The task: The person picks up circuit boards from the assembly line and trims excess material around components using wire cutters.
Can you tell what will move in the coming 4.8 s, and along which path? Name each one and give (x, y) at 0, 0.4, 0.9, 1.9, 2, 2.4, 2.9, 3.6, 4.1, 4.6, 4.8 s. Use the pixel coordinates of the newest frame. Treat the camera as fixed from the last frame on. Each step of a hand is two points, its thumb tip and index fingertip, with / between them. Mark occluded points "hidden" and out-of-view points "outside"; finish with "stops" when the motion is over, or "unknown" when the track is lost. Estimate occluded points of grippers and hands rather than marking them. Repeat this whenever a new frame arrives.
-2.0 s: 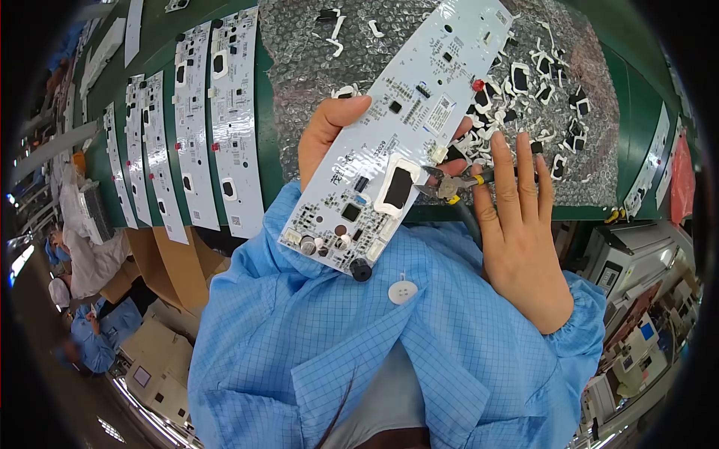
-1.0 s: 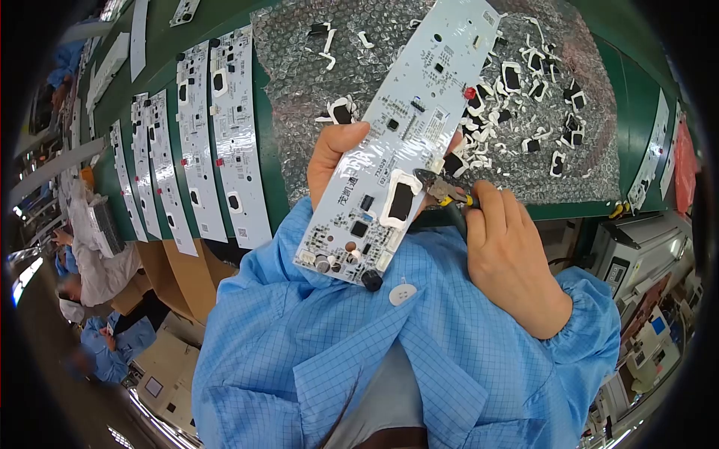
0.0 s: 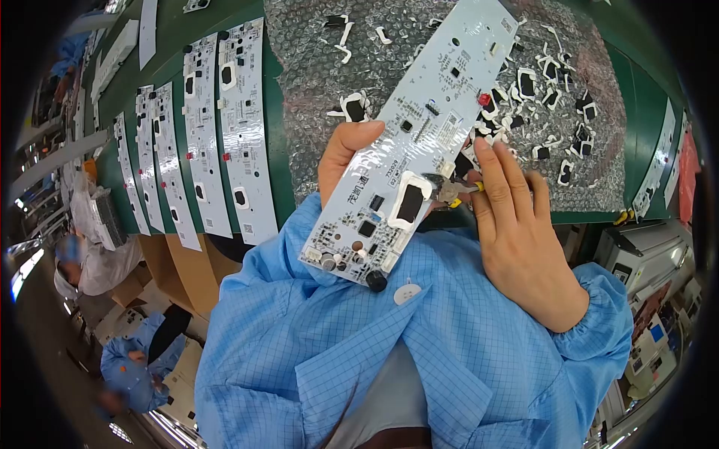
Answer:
long white circuit board: (418, 137) (418, 136) (419, 134) (423, 126) (422, 115) (355, 45) outside outside (332, 20) outside outside
black and yellow wire cutters: (463, 193) (459, 201) (462, 204) (461, 196) (467, 186) (490, 123) (483, 68) (489, 63) (482, 108) stops
black patch with white rim: (411, 202) (411, 202) (411, 202) (411, 202) (411, 202) (414, 137) hidden hidden (426, 124) hidden hidden
left hand: (375, 120)/(436, 110) (374, 121)/(433, 105) (346, 136)/(432, 111) (377, 126)/(453, 90) (366, 119)/(457, 69) (339, 150)/outside (402, 163)/outside (448, 128)/outside (352, 101)/outside (378, 95)/outside (369, 102)/outside
right hand: (485, 217)/(485, 183) (485, 228)/(489, 215) (482, 224)/(481, 201) (486, 229)/(477, 207) (495, 221)/(482, 197) (436, 172)/(445, 116) (430, 124)/(439, 107) (444, 116)/(448, 112) (439, 136)/(441, 130) (433, 126)/(427, 96) (435, 123)/(434, 108)

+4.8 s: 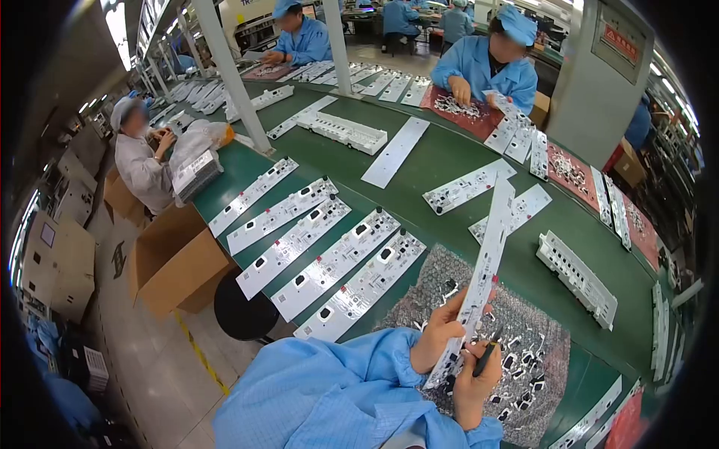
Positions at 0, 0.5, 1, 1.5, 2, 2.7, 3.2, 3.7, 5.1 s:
long white circuit board: (481, 283) (463, 278) (426, 277) (438, 294) (446, 304) (461, 308) (442, 284) (442, 291) (466, 364)
black and yellow wire cutters: (486, 355) (472, 366) (504, 359) (487, 351) (512, 364) (546, 364) (470, 377) (461, 371) (486, 392)
left hand: (459, 334)/(479, 283) (455, 315)/(475, 265) (418, 287)/(441, 239) (422, 291)/(460, 256) (432, 302)/(471, 270) (449, 313)/(486, 276) (453, 322)/(449, 251) (454, 333)/(450, 261) (472, 343)/(488, 356)
right hand: (466, 354)/(471, 348) (463, 365)/(461, 356) (486, 363)/(487, 364) (473, 359)/(480, 352) (486, 367)/(507, 349) (539, 381)/(545, 354) (470, 404)/(475, 376) (463, 402)/(470, 370) (492, 400)/(497, 388)

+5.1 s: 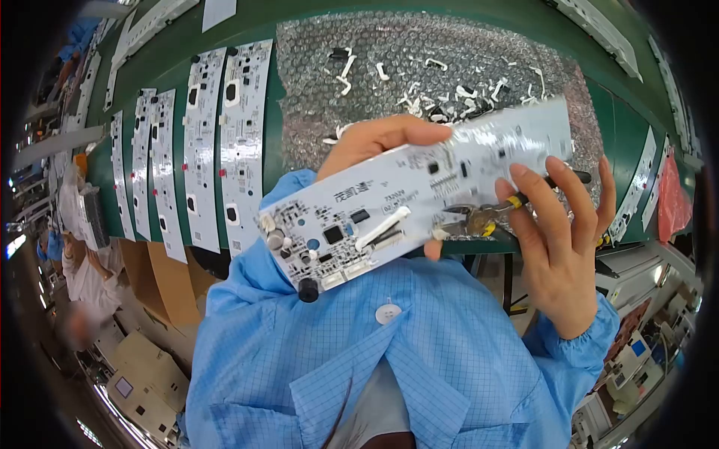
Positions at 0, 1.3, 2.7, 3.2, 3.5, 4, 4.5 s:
long white circuit board: (433, 189) (437, 250) (457, 241) (461, 251) (459, 255) (464, 273) (468, 274)
black and yellow wire cutters: (502, 213) (479, 256) (494, 242) (493, 245) (490, 245) (485, 257) (475, 258)
left hand: (416, 140)/(469, 148) (432, 296)/(466, 216) (448, 197)/(491, 196) (441, 269)/(493, 219) (472, 251)/(511, 234) (451, 279)/(493, 239) (443, 283)/(473, 223)
right hand: (520, 224)/(519, 201) (501, 272)/(512, 267) (510, 273)/(520, 245) (525, 256)/(530, 235) (516, 250)/(520, 227) (507, 237)/(499, 218) (502, 262)/(502, 240)

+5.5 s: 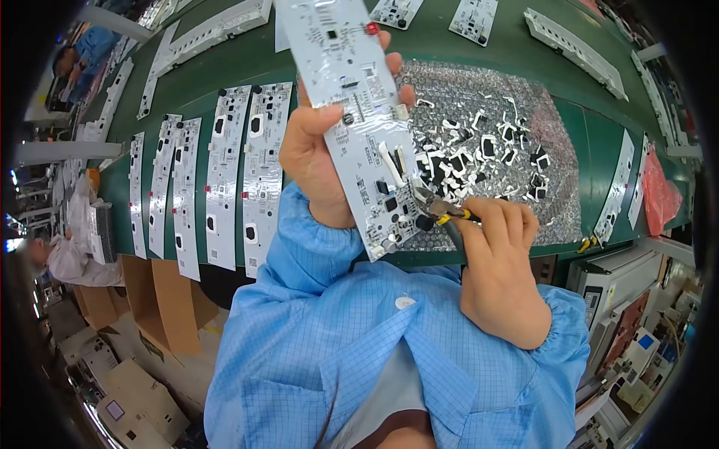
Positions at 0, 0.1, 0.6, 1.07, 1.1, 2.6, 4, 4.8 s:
long white circuit board: (354, 107) (340, 107) (292, 91) (281, 92) (281, 92) (292, 95) (322, 97) (336, 101)
black and yellow wire cutters: (452, 214) (446, 210) (433, 200) (437, 200) (435, 200) (432, 198) (431, 199) (429, 204)
left hand: (330, 106)/(349, 30) (321, 114)/(327, 30) (321, 153)/(259, 45) (324, 158)/(255, 43) (324, 157)/(256, 42) (308, 154)/(268, 37) (334, 143)/(295, 44) (334, 134)/(316, 45)
right hand: (481, 259)/(462, 220) (476, 253)/(457, 215) (458, 251)/(443, 205) (457, 249)/(451, 201) (456, 249)/(450, 202) (459, 238)/(452, 215) (465, 246)/(452, 216) (458, 237)/(454, 222)

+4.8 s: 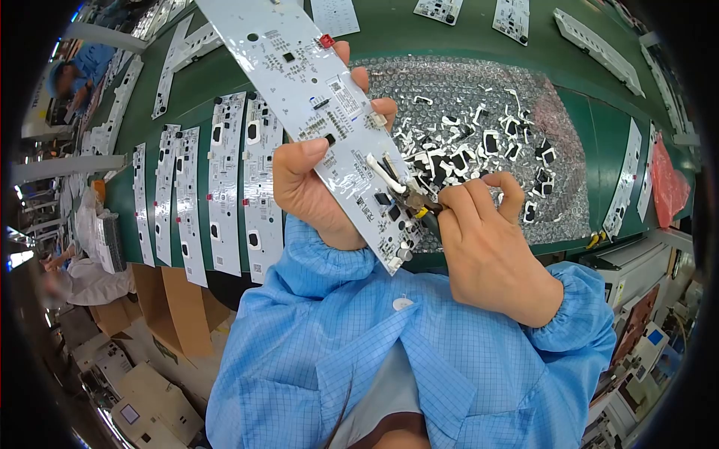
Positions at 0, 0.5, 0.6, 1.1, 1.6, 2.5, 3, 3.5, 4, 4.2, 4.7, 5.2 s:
long white circuit board: (320, 110) (329, 114) (333, 116) (392, 138) (405, 142) (357, 137) (358, 134) (380, 135) (392, 105) (392, 94) (385, 122) (388, 128)
black and yellow wire cutters: (427, 209) (433, 209) (434, 212) (457, 183) (446, 187) (487, 144) (486, 176) (428, 175) (452, 176) (445, 176) (488, 138) (499, 140)
white sealant strip: (385, 174) (385, 174) (385, 174) (422, 193) hidden hidden hidden hidden hidden hidden hidden hidden
left hand: (316, 148)/(298, 51) (330, 156)/(302, 56) (331, 154)/(313, 57) (365, 124)/(407, 83) (382, 125)/(424, 94) (325, 138)/(353, 71) (327, 142)/(349, 63) (353, 135)/(379, 79) (372, 139)/(387, 86) (378, 143)/(386, 81) (362, 146)/(398, 90) (354, 145)/(399, 65)
right hand: (459, 242)/(454, 226) (467, 244)/(463, 229) (469, 247)/(463, 235) (445, 220)/(446, 192) (441, 210)/(448, 195) (492, 156)/(498, 149) (454, 188)/(456, 171) (416, 197)/(412, 182) (426, 195)/(423, 184) (425, 199)/(420, 188) (452, 166)/(456, 153) (473, 166)/(473, 155)

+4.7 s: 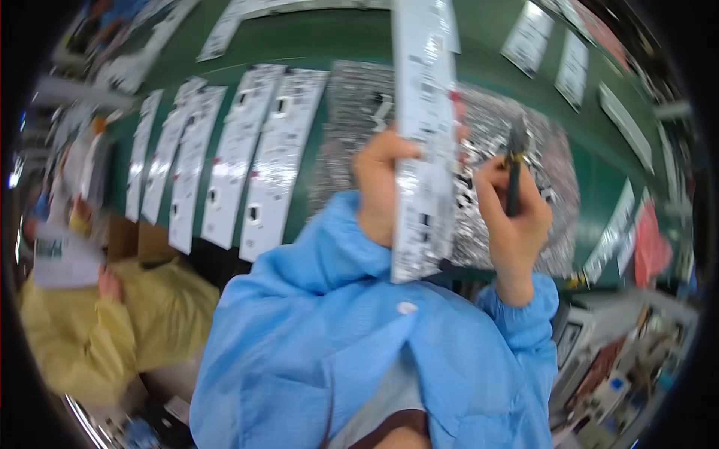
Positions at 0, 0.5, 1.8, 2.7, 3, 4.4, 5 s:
long white circuit board: (427, 129) (430, 135) (440, 148) (449, 54) (495, 12) (520, 15) (520, 15)
black and yellow wire cutters: (515, 166) (518, 171) (482, 184) (526, 191) (529, 187) (565, 196) (605, 199)
long white circuit board: (435, 40) (435, 40) (435, 40) (435, 40) hidden outside (603, 114)
left hand: (411, 143)/(448, 104) (406, 139)/(454, 83) (422, 145)/(466, 97) (450, 20)/(470, 16) outside outside (566, 37)/(557, 12)
right hand: (478, 183)/(484, 172) (492, 189)/(493, 179) (458, 217)/(458, 208) (521, 205)/(522, 203) (526, 202)/(526, 199) (552, 201)/(548, 199) (584, 200)/(592, 213)

